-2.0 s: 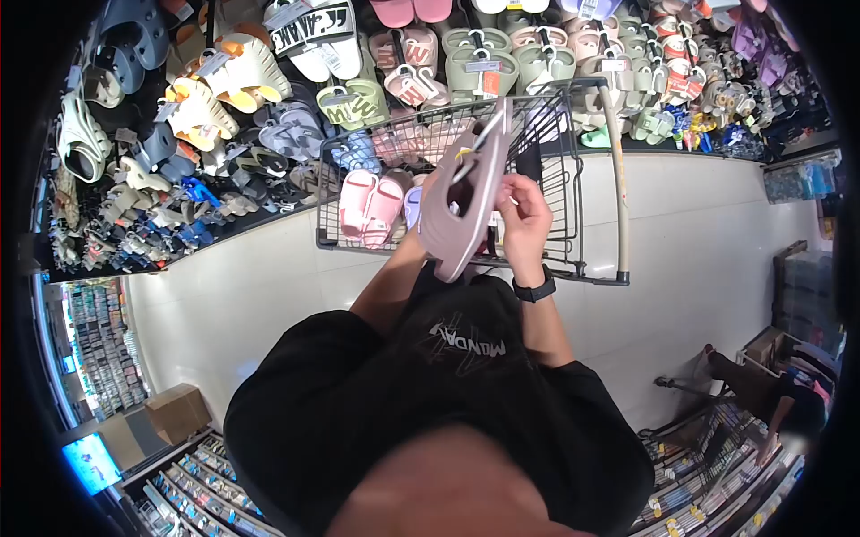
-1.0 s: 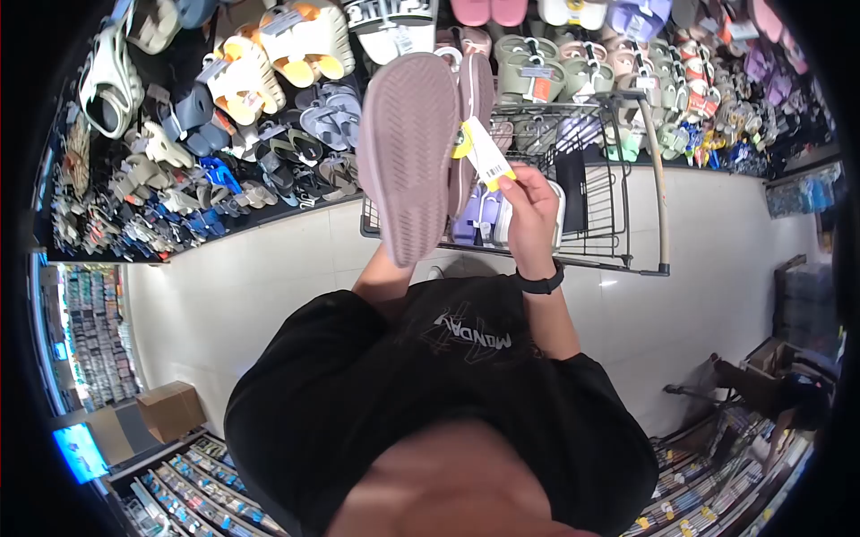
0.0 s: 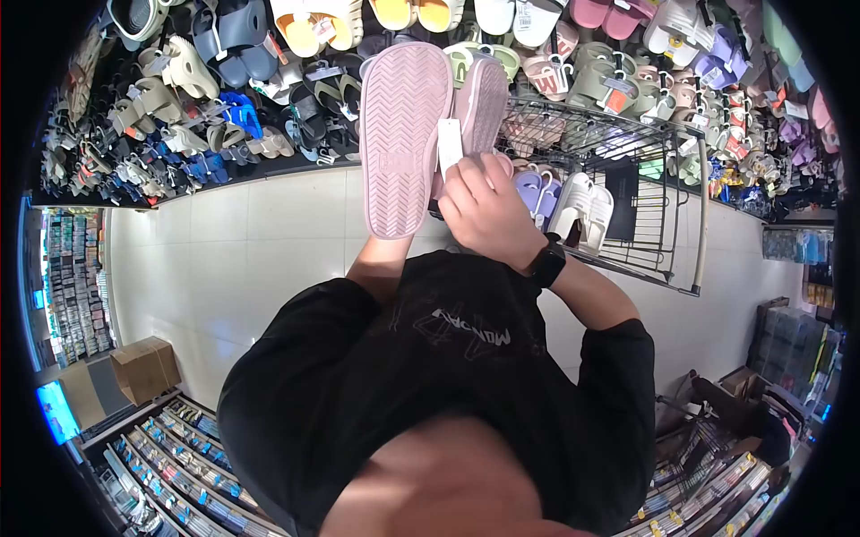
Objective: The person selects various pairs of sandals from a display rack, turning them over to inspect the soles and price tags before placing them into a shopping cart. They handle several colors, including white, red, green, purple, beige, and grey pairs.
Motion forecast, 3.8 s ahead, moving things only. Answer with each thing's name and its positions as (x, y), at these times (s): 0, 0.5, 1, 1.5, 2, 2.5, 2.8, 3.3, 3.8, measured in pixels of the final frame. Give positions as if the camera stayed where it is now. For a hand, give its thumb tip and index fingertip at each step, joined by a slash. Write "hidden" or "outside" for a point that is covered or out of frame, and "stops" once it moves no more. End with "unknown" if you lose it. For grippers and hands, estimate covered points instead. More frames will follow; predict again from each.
wire shopping cart: (558, 188) (558, 188) (553, 195) (547, 194) (548, 200) (524, 198) stops
pair of mauve slides: (427, 134) (480, 163) (454, 179) (414, 188) stops
pair of white slides with black lettering: (517, 13) (517, 13) (517, 13) (517, 13) (517, 13) outside outside (530, 55) (550, 117)
left hand: (446, 176)/(453, 164) (479, 155)/(479, 153) (471, 182)/(460, 169) (467, 227)/(440, 220) (500, 75)/(483, 59) (521, 6)/outside outside (535, 58)/(529, 45) (571, 124)/(567, 107)
right hand: (458, 207)/(459, 192) (557, 225)/(550, 222) (701, 266)/(703, 265) (699, 200)/(696, 215) (681, 187)/(690, 188) outside outside (595, 77)/(594, 79) (607, 175)/(603, 181)

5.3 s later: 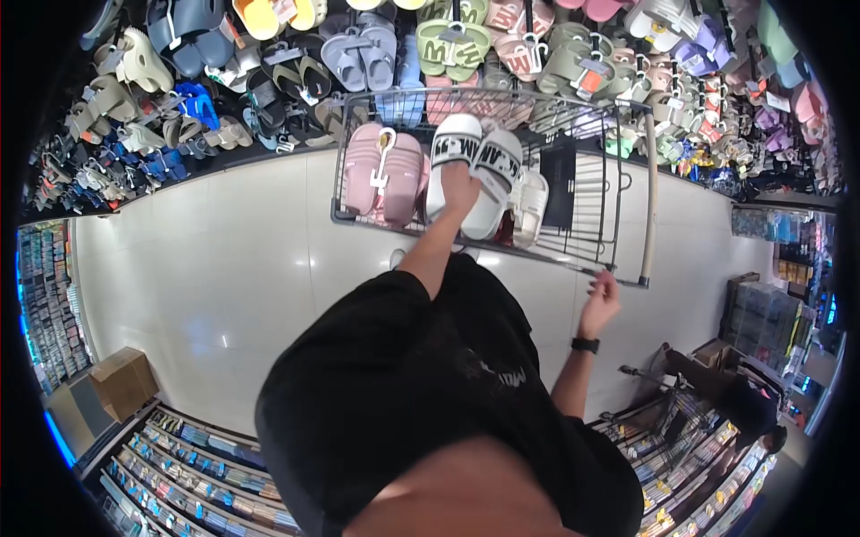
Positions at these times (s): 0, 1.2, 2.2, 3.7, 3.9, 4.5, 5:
wire shopping cart: (494, 177) (456, 171) (413, 164) stops
pair of white slides with black lettering: (473, 172) (348, 182) stops
pair of cream and orange slides: (390, 4) (390, 4) outside (380, 90) (329, 100) (234, 167) (418, 177)
left hand: (471, 177)/(465, 175) (376, 239)/(359, 223) outside (426, 118)/(445, 113) (352, 128)/(375, 124) (218, 189)/(235, 185) (421, 171)/(409, 173)
right hand: (603, 278)/(602, 270) (617, 195)/(620, 201) outside (550, 194)/(531, 174) (464, 217)/(460, 193) (297, 272)/(281, 275) (525, 268)/(528, 258)

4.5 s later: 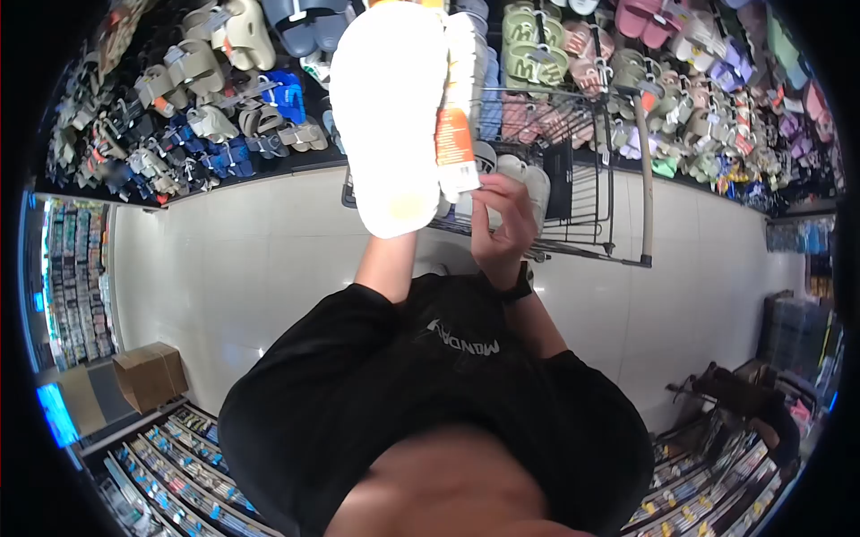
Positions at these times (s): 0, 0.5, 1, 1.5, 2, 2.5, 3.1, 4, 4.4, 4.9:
wire shopping cart: (504, 168) (504, 168) (496, 179) (487, 175) (467, 170) (467, 170) (467, 170) (467, 170) (467, 175) (428, 189)
pair of cream and orange slides: (403, 114) (513, 176) (503, 197) stops
pair of cream and orange slides: outside outside outside outside outside (406, 6) (418, 43) (434, 172) (290, 175) (290, 175)
left hand: (429, 108)/(444, 111) (524, 167)/(513, 168) (476, 212)/(466, 205) (417, 98)/(411, 94) outside (408, 3)/(402, 2) (410, 37)/(398, 41) (424, 194)/(419, 194) (392, 228)/(385, 227) (351, 260)/(329, 237)
right hand: (486, 198)/(481, 193) (622, 244)/(625, 234) (634, 165)/(640, 173) (619, 165)/(627, 171) outside outside (433, 70)/(425, 71) (563, 289)/(569, 278) (619, 228)/(625, 242) (583, 238)/(590, 254)

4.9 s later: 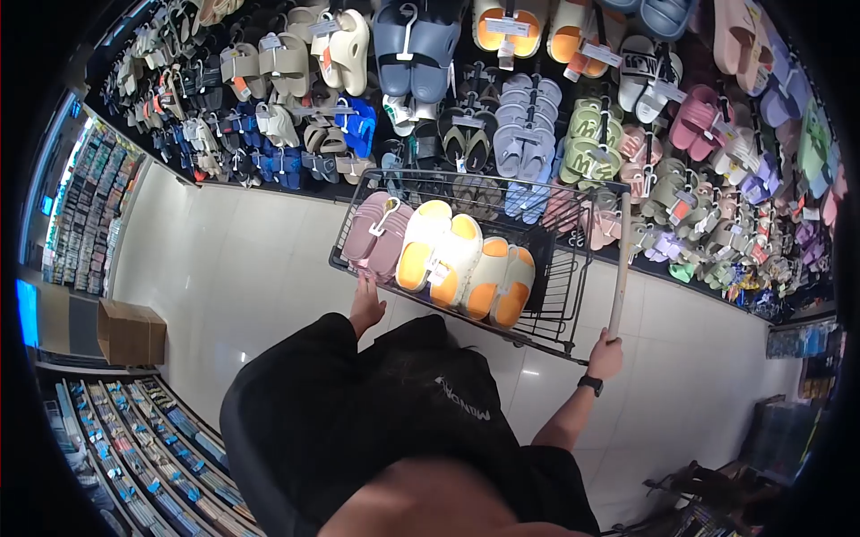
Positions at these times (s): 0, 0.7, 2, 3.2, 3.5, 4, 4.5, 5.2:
wire shopping cart: (477, 258) (351, 160) (351, 160) (383, 218) (392, 216) (393, 221) (355, 215) (355, 215)
pair of navy slides: (414, 51) (414, 51) (392, 117) (400, 185) (413, 234) (389, 245) stops
left hand: (385, 303)/(370, 276) (409, 86)/(395, 67) (371, 101)/(365, 106) (388, 181)/(381, 181) (398, 249)/(398, 241) (338, 262)/(338, 255) (336, 76)/(328, 66) (328, 58)/(329, 54)
right hand: (606, 330)/(608, 345) (439, 62)/(441, 59) (407, 172)/(400, 169) (461, 283)/(481, 272) (481, 287)/(506, 275) (478, 280)/(498, 265) (366, 125)/(372, 112) (358, 14)/(356, 18)

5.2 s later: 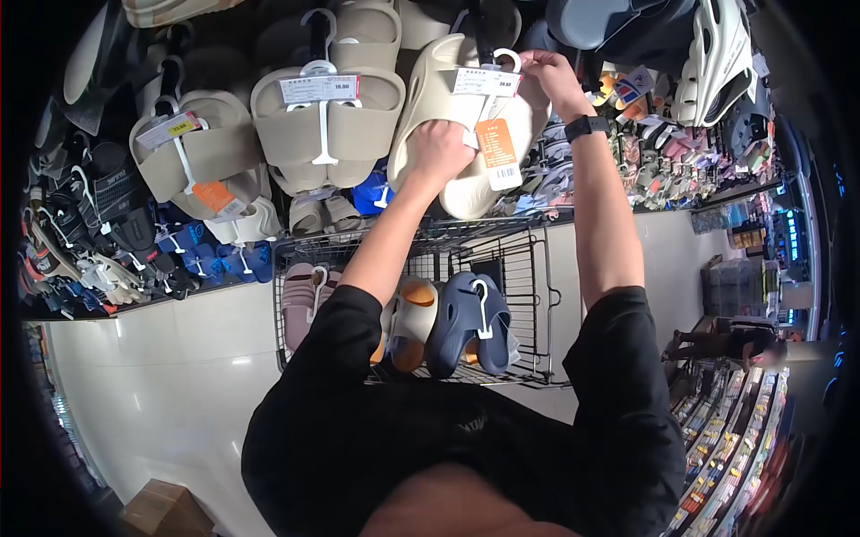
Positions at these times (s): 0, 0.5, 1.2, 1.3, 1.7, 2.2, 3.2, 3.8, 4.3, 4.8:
pair of cream slides: (468, 124) (478, 198) (474, 324) (450, 329) (368, 309) (318, 303) (260, 319) stops
left hand: (468, 134)/(466, 126) (477, 215)/(475, 207) (490, 382)/(484, 381) (468, 390)/(463, 390) (382, 370)/(371, 372) (310, 344)/(307, 344) (300, 222)/(285, 195) (334, 161)/(319, 145) (338, 151)/(327, 137) (333, 162)/(323, 149)
right hand: (521, 63)/(510, 65) (517, 274)/(521, 263) (539, 437)/(550, 440) (551, 426)/(547, 420) (450, 430)/(445, 420) (532, 384)/(536, 380) (357, 58)/(357, 54) (351, 55)/(351, 55) (353, 52)/(356, 56) (389, 61)/(380, 59)

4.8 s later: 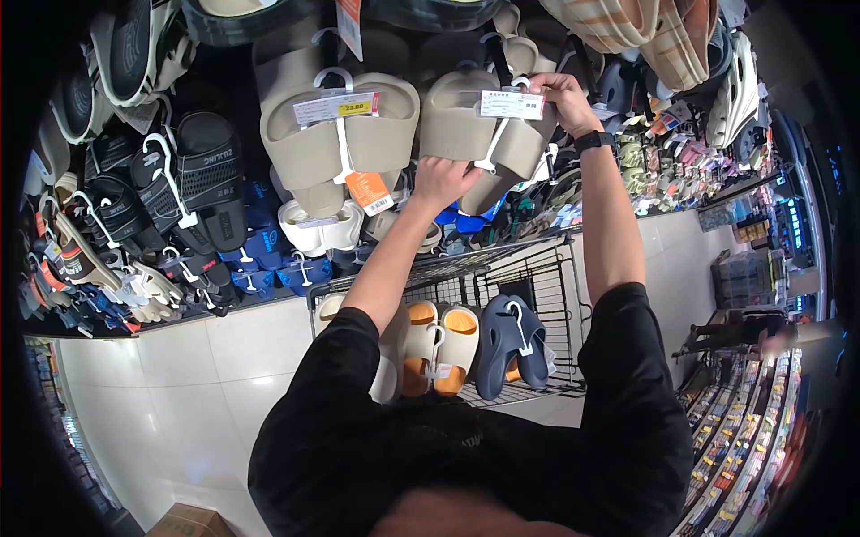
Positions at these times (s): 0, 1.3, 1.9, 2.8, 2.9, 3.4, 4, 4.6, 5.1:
wire shopping cart: (454, 325) (454, 325) (454, 325) (454, 325) (454, 325) (454, 325) (471, 333) (476, 356) (412, 383)
pair of taupe slides: (484, 134) (498, 323) (514, 364) (435, 400) (428, 398) (413, 359) (401, 351) stops
left hand: (479, 169)/(470, 157) (518, 365)/(530, 347) (538, 420)/(542, 399) (451, 477)/(438, 455) (445, 471)/(429, 450) (425, 405)/(420, 399) (438, 405)/(426, 400) (371, 418)/(360, 416) (340, 193)/(320, 173)
right hand: (533, 91)/(525, 88) (568, 363)/(599, 336) (598, 406)/(617, 393) (509, 476)/(518, 469) (514, 469)/(515, 461) (480, 458)/(481, 443) (612, 356)/(623, 346) (591, 345)/(605, 336) (514, 244)/(513, 226)

